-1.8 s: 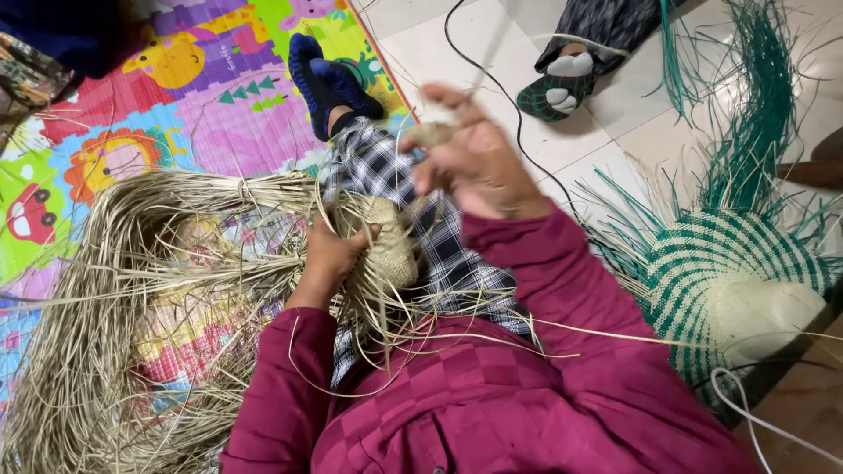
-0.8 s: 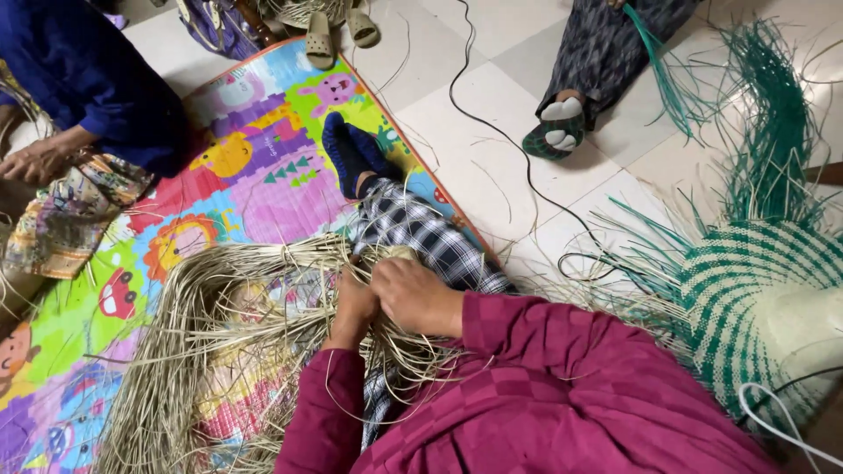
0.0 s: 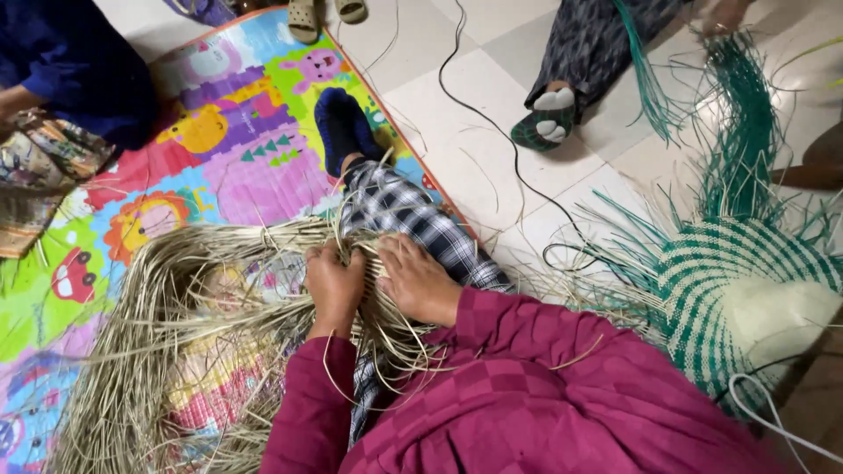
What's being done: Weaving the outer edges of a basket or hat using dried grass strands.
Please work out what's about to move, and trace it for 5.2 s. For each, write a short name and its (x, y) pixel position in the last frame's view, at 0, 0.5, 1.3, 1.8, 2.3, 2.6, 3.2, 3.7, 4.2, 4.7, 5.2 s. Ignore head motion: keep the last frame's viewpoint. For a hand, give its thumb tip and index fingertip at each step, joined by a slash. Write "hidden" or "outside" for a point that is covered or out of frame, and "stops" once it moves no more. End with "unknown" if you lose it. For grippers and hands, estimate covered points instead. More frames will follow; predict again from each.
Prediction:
partly woven straw basket: (382, 267) (370, 283) (353, 285) (347, 284) (357, 285) (359, 275) (366, 283) (364, 281) (340, 258) (356, 280) (366, 286)
left hand: (358, 253)/(342, 246) (202, 268)/(214, 288) (312, 303)/(310, 323) (354, 286)/(339, 293) (354, 286)/(315, 307) (376, 285)/(350, 298) (388, 291)/(351, 304) (374, 283)/(335, 290) (349, 275)/(298, 258) (377, 290)/(341, 299) (377, 293)/(345, 296)
right hand: (377, 282)/(378, 251) (381, 285)/(382, 250) (364, 289)/(369, 252) (363, 301)/(361, 262) (378, 271)/(386, 247) (384, 277)/(380, 239) (392, 281)/(389, 251) (390, 277)/(389, 248) (374, 258)/(365, 221) (385, 280)/(387, 254) (380, 276)/(384, 252)

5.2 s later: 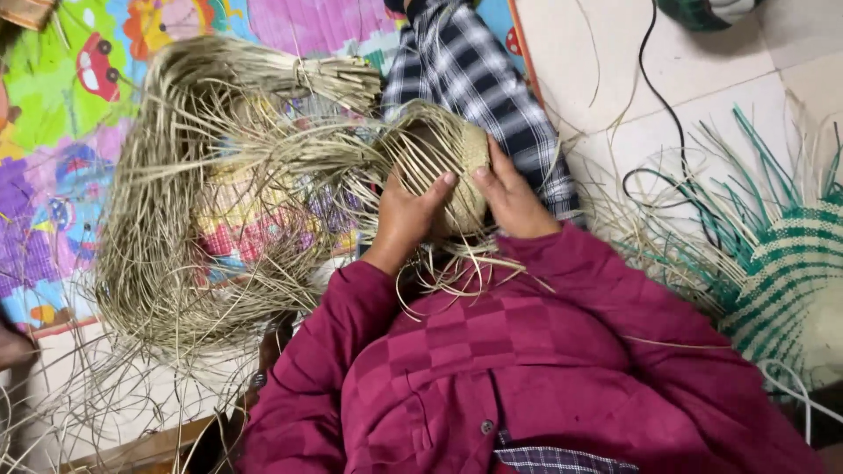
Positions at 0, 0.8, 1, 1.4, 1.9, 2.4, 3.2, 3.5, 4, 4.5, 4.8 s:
partly woven straw basket: (441, 165) (442, 153) (441, 154) (451, 155) (446, 151) (445, 156) (458, 155) (439, 147) (446, 153) (453, 154) (457, 153)
left hand: (454, 176)/(410, 167) (466, 173)/(424, 157) (464, 174)/(426, 159) (474, 167)/(430, 150) (469, 166)/(432, 149) (467, 167)/(430, 153) (462, 166)/(408, 150) (463, 169)/(421, 154) (466, 163)/(430, 154) (464, 159)/(439, 144) (471, 155)/(426, 143)
right hand: (466, 159)/(472, 124) (473, 155)/(477, 168) (471, 150)/(476, 161) (485, 153)/(489, 152) (476, 148)/(493, 151) (479, 153)/(481, 148) outside/(283, 472) (443, 164)/(436, 157) (485, 148)/(476, 146) (400, 266)/(389, 260) (391, 272)/(383, 264)

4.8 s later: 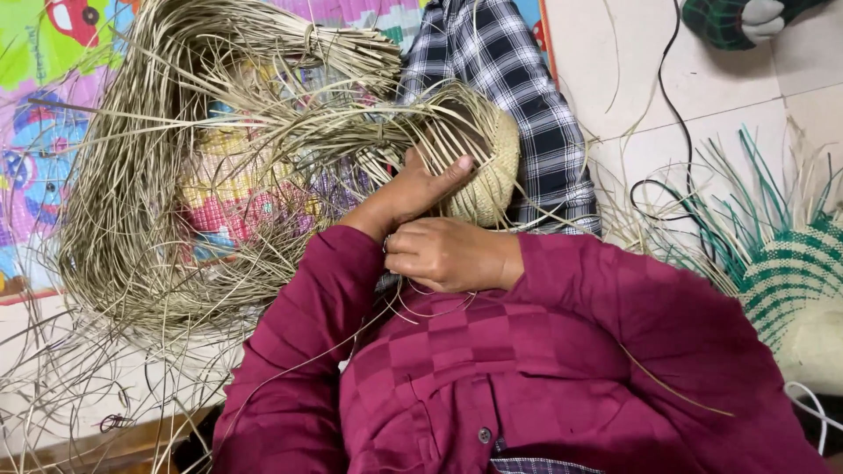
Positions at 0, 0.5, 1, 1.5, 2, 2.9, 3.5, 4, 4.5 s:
partly woven straw basket: (472, 151) (467, 158) (463, 154) (464, 164) (452, 169) (460, 164) (460, 167) stops
left hand: (492, 155)/(437, 138) (467, 198)/(452, 163) (466, 195)/(453, 166) (459, 192)/(454, 172) (457, 191)/(450, 167) (449, 191)/(444, 156) (440, 214)/(425, 211) (434, 213)/(431, 216) (433, 209)/(429, 207)
right hand: (397, 268)/(389, 259) (390, 255)/(392, 251) (393, 253)/(402, 248) (397, 271)/(386, 262) (463, 147)/(487, 91) (461, 164)/(494, 110) (460, 167)/(491, 110) (464, 169)/(493, 109) (465, 172)/(491, 113)

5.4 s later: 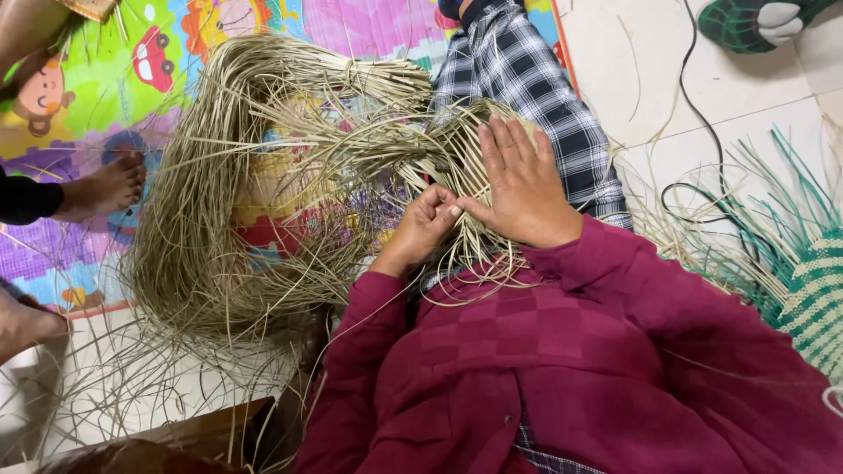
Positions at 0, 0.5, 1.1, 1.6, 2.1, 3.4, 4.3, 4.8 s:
partly woven straw basket: (478, 165) (477, 167) (477, 159) (480, 157) (494, 165) (495, 146) (492, 145) (499, 141)
left hand: (456, 206)/(453, 203) (352, 218)/(347, 216) (444, 197)/(451, 191) (460, 204)/(456, 199) (459, 198)/(456, 199) (463, 198)/(459, 197) stops
right hand: (457, 201)/(485, 128) (457, 198)/(484, 126) (458, 192)/(484, 121) (459, 194)/(487, 121) (521, 136)/(536, 78) (477, 199)/(475, 197) (447, 186)/(463, 184) (462, 194)/(467, 192)

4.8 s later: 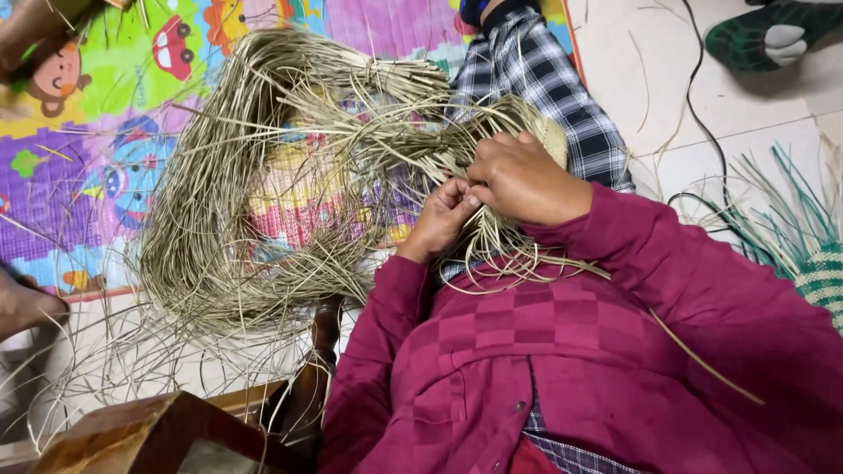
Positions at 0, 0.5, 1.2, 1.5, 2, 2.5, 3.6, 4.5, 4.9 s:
partly woven straw basket: (516, 142) (515, 153) (509, 148) (506, 150) (504, 158) (510, 158) (515, 163) stops
left hand: (483, 195)/(475, 195) (480, 194)/(475, 195) (484, 188)/(471, 192) (487, 189)/(470, 192) (481, 190)/(466, 195) (478, 189)/(472, 165) (497, 195)/(484, 170) stops
right hand: (478, 193)/(483, 190) (493, 220)/(492, 226) (489, 226)/(499, 224) (493, 226)/(499, 223) (543, 188)/(541, 160) (549, 162)/(555, 140) (569, 238)/(541, 231) (509, 220)/(501, 217) (512, 232)/(504, 230)

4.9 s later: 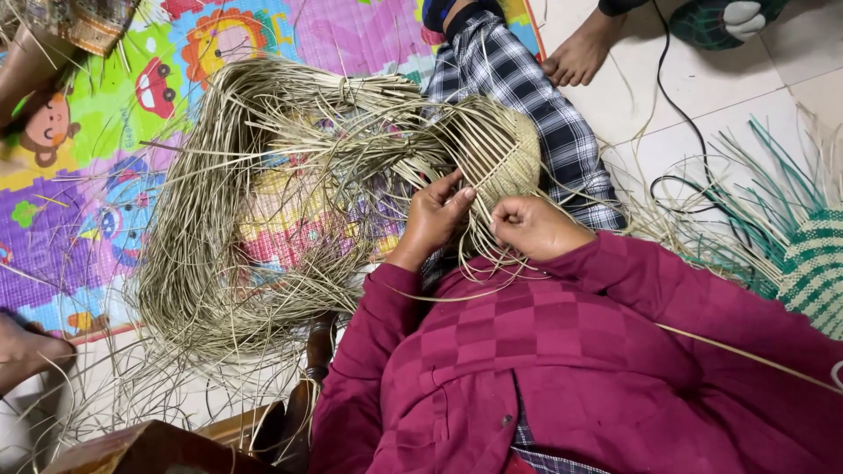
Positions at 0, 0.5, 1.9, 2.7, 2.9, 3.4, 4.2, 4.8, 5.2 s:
partly woven straw basket: (493, 155) (491, 189) (485, 171) (487, 158) (488, 149) (496, 149) (493, 150) (495, 150) (487, 145)
left hand: (473, 191)/(462, 167) (469, 197)/(458, 178) (468, 193)/(457, 173) (466, 193)/(457, 174) (467, 191)/(457, 174) (468, 190)/(466, 168) (475, 189)/(470, 177) (470, 184)/(469, 178) (473, 183)/(468, 184)
right hand: (495, 227)/(487, 227) (420, 143)/(390, 109) (461, 150)/(459, 152) (464, 179)/(472, 182) (455, 162)/(459, 166) (481, 224)/(476, 217) (463, 179)/(463, 171) (456, 169)/(457, 164) (453, 168)/(453, 164)

